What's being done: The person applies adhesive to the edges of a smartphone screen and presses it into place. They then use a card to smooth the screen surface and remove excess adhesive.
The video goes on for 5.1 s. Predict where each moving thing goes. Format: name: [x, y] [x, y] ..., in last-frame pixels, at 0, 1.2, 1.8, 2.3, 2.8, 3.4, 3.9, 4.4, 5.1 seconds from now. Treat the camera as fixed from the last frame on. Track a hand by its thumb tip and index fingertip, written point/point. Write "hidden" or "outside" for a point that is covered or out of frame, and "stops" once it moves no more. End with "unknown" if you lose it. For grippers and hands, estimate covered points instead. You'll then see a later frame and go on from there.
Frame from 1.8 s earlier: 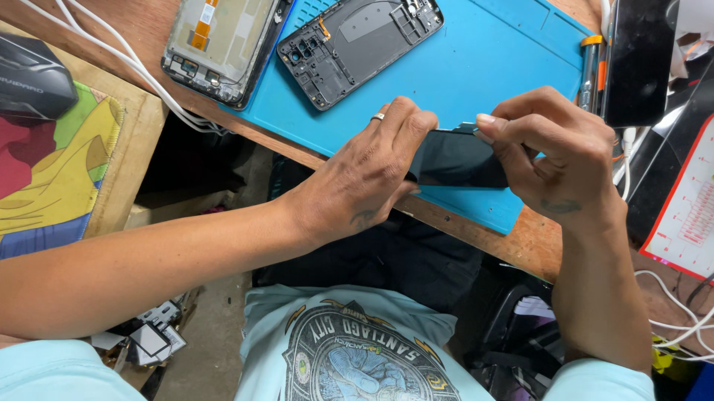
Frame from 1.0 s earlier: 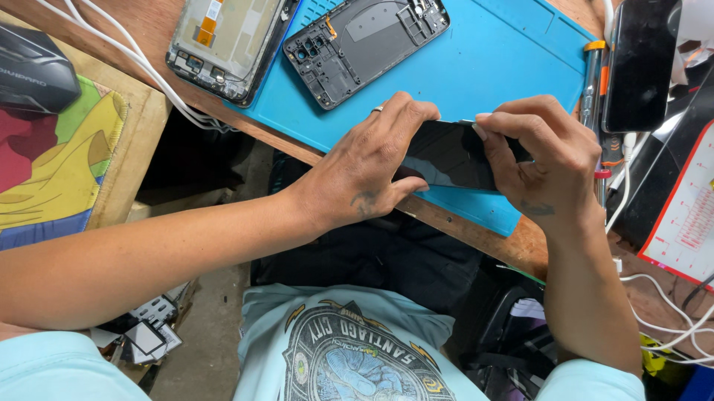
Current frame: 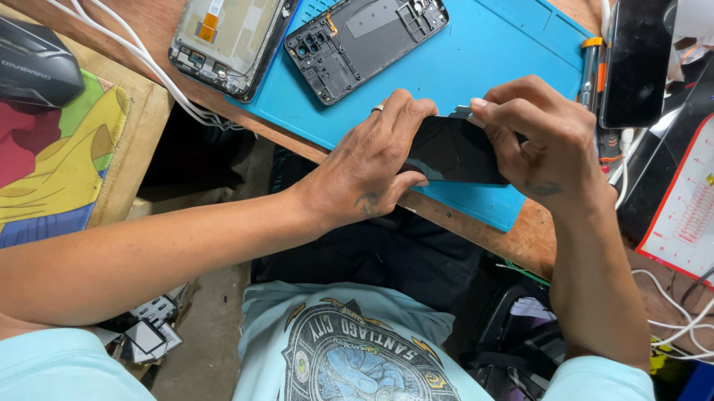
black smartphone with dark screen: [450, 149] [497, 126] [474, 125] [462, 124] [475, 111] [469, 113] [474, 116] [479, 119] [479, 131]
thin metal razor blade: [462, 113] [524, 90] hidden hidden [534, 69] [503, 82] [499, 82] [499, 84] [503, 91]
left hand: [423, 182]/[432, 112] [475, 106]/[501, 15] [583, 102]/[611, 96] [502, 121]/[541, 103] [449, 125]/[471, 67] [457, 137]/[462, 73] [454, 141]/[468, 78] [454, 135]/[467, 81] [459, 147]/[465, 92]
right hand: [489, 115]/[479, 112] [530, 86]/[536, 88] outside [705, 30]/[686, 41] [544, 77]/[553, 76] [512, 84]/[519, 82] [507, 83]/[514, 76] [518, 89]/[513, 84] [516, 94]/[517, 98]

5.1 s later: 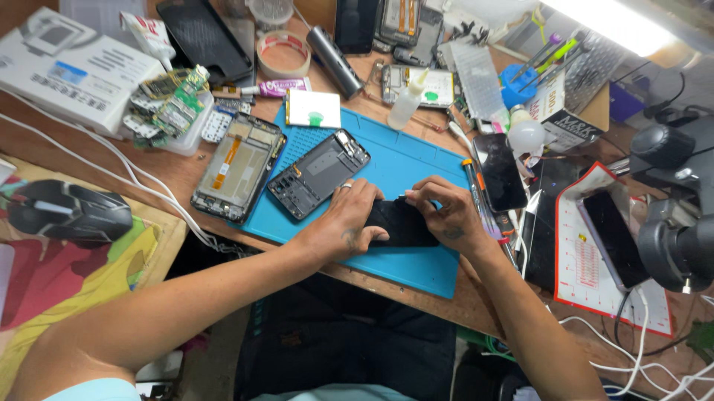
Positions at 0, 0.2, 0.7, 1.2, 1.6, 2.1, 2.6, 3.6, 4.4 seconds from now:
thin metal razor blade: [403, 197] [403, 195] [403, 195] [398, 196] [397, 195] [390, 200] stops
left hand: [384, 235]/[378, 201] [384, 234]/[379, 199] [383, 232]/[377, 198] [379, 231]/[373, 197] [379, 224]/[371, 197] [375, 203]/[365, 205] [382, 258]/[363, 208] [386, 261]/[367, 211] [390, 263]/[375, 196]

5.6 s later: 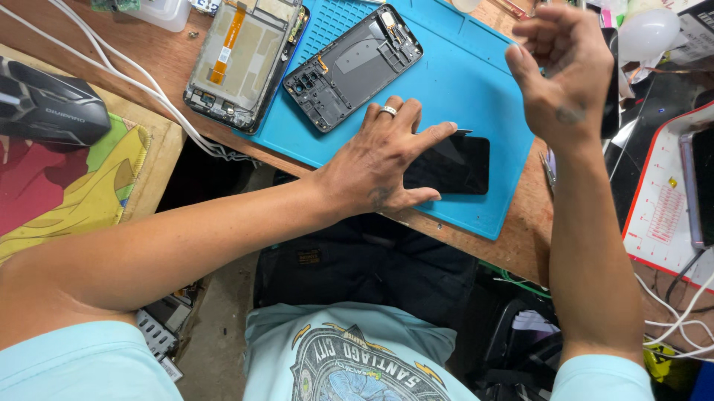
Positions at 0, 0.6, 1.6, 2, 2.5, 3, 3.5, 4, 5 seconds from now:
clear squeeze bottle with needle tip: [466, 3] [504, 9] [524, 174] [520, 173] [516, 173] [587, 117] outside outside hidden
right hand: [512, 49]/[541, 19] [495, 15]/[514, 10] [516, 189]/[521, 144] [511, 188]/[515, 144] [504, 188]/[509, 143] [564, 140]/[601, 104] outside/[510, 5] [496, 32]/[519, 13] [456, 129]/[459, 124]

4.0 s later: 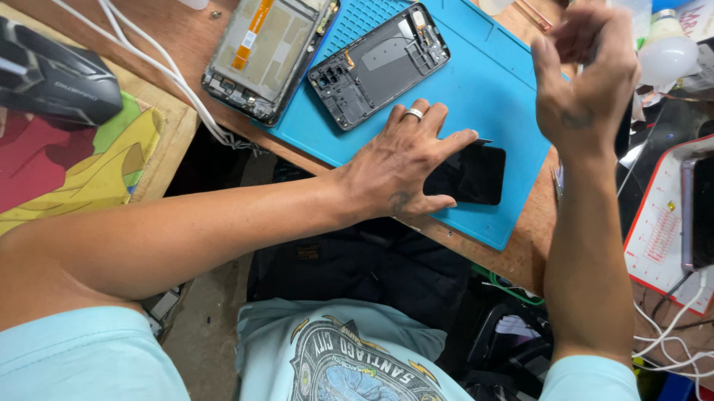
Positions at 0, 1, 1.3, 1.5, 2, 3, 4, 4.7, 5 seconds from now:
thin metal razor blade: [481, 141] [476, 137] [476, 137] [477, 136] [475, 136] [472, 135] [463, 144] [472, 144] [470, 143]
right hand: [533, 51]/[559, 35] [478, 143]/[483, 139] [478, 143]/[484, 140] [477, 143]/[483, 140] [478, 143]/[483, 142] [479, 140]/[486, 139] [473, 148]/[479, 148] [479, 144]/[483, 152] [478, 143]/[482, 149]

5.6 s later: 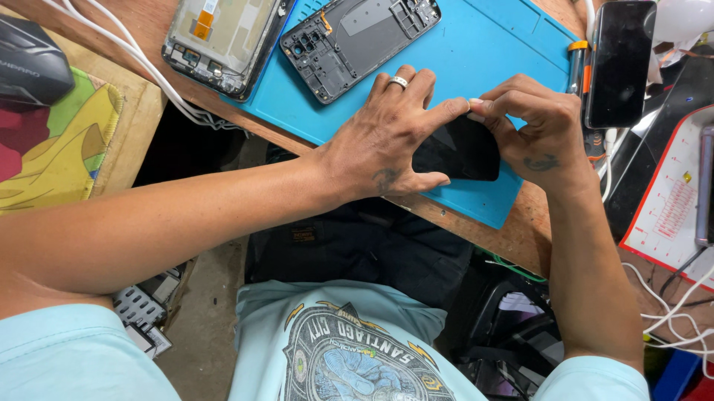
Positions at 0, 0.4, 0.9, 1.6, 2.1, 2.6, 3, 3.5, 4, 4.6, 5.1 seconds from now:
clear squeeze bottle with needle tip: hidden hidden hidden hidden hidden hidden hidden [563, 68] [551, 127] [560, 129] outside
right hand: [475, 109]/[477, 112] [477, 107]/[479, 110] [474, 108]/[479, 110] [478, 114]/[474, 107] [493, 105]/[484, 90] outside outside [547, 96]/[576, 57] [544, 148]/[551, 113] [557, 151]/[569, 116] [558, 1]/outside

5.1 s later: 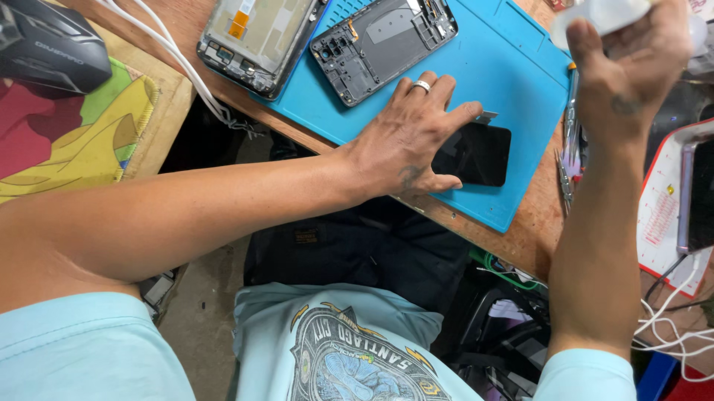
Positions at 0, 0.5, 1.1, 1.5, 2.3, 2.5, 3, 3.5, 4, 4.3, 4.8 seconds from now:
thin metal razor blade: [485, 117] [487, 115] [483, 114] [475, 116] stops
left hand: [451, 186]/[476, 105] [449, 187]/[481, 110] [450, 184]/[483, 104] [450, 186]/[469, 93] [451, 192]/[468, 95] [451, 191]/[468, 93] [449, 191]/[464, 96] stops

